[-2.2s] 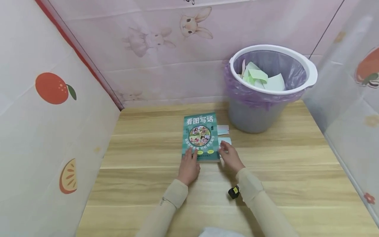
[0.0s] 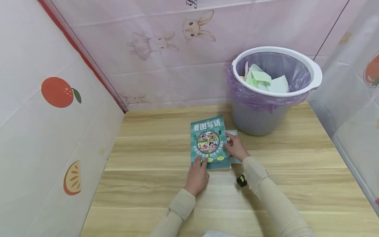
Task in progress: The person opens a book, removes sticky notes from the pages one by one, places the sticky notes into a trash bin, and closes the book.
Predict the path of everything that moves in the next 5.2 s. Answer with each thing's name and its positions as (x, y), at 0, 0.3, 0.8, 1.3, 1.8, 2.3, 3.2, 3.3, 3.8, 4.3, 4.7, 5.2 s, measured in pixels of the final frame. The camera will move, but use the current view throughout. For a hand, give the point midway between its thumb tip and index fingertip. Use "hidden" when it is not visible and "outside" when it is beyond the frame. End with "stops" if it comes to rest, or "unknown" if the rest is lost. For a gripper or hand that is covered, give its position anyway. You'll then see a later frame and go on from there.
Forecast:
teal paperback book: (209, 143) (209, 142) (209, 142) (208, 144) (198, 142) (192, 144) (194, 147) stops
left hand: (204, 165) (203, 162) (224, 166) (213, 157) (194, 153) (189, 159) (197, 159) stops
right hand: (222, 138) (220, 143) (211, 154) unknown

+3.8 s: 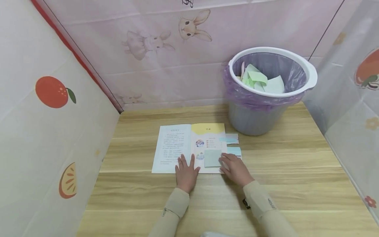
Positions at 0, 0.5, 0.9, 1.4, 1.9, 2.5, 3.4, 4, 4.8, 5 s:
pale green square sticky note: (213, 159) (211, 157) (211, 155) (209, 152) (212, 150) (221, 148) (249, 118) (282, 73) hidden hidden
right hand: (217, 164) (207, 165) (206, 163) (210, 157) (217, 152) (226, 148) (260, 121) (284, 79) (279, 85) (254, 118)

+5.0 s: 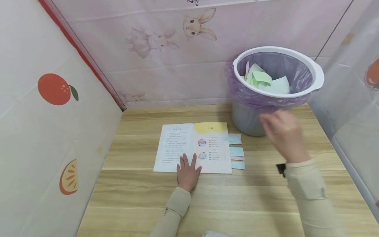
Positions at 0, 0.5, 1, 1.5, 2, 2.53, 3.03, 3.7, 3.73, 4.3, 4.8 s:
light blue sticky tab: (232, 139) (228, 139) (227, 139) (227, 138) (227, 138) (229, 133) (233, 118) (286, 67) (286, 67) hidden hidden
right hand: (259, 118) (228, 142) (227, 140) (228, 139) (228, 137) (229, 135) (240, 118) (292, 68) (292, 68) (242, 134) (229, 155)

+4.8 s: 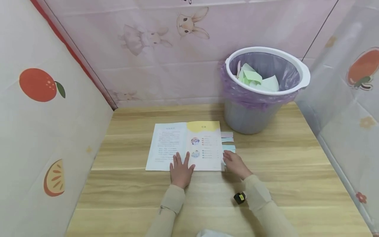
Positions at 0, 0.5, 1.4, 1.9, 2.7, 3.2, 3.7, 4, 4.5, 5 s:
left hand: (189, 158) (189, 158) (185, 163) (172, 166) (170, 169) (188, 169) (180, 163) (181, 163) stops
right hand: (221, 153) (220, 155) (219, 160) (213, 159) (186, 160) (180, 165) (180, 168) (182, 166) (197, 160) (199, 154)

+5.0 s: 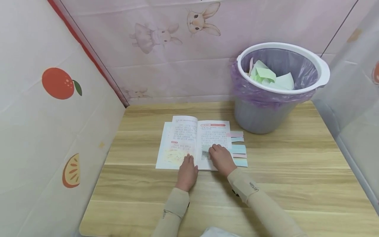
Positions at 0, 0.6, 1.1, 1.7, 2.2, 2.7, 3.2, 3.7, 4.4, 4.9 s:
pale green square sticky note: (207, 150) (211, 148) (218, 146) (251, 113) (292, 58) (283, 82) stops
right hand: (208, 153) (216, 149) (222, 146) (258, 112) (301, 62) (257, 108) (235, 144) (234, 153) (234, 150) (234, 148)

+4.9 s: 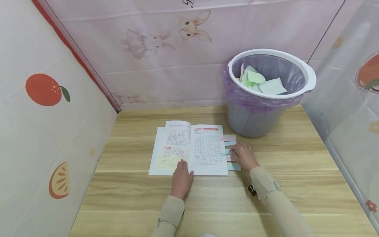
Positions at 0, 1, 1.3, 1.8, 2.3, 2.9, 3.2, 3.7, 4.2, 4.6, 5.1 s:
light blue sticky tab: (226, 153) (227, 152) (228, 143) (266, 91) (274, 82) hidden hidden hidden hidden hidden hidden
right hand: (227, 152) (228, 150) (230, 143) (265, 92) (279, 83) (239, 127) (226, 144) (223, 142) (223, 140) (224, 138) (225, 137)

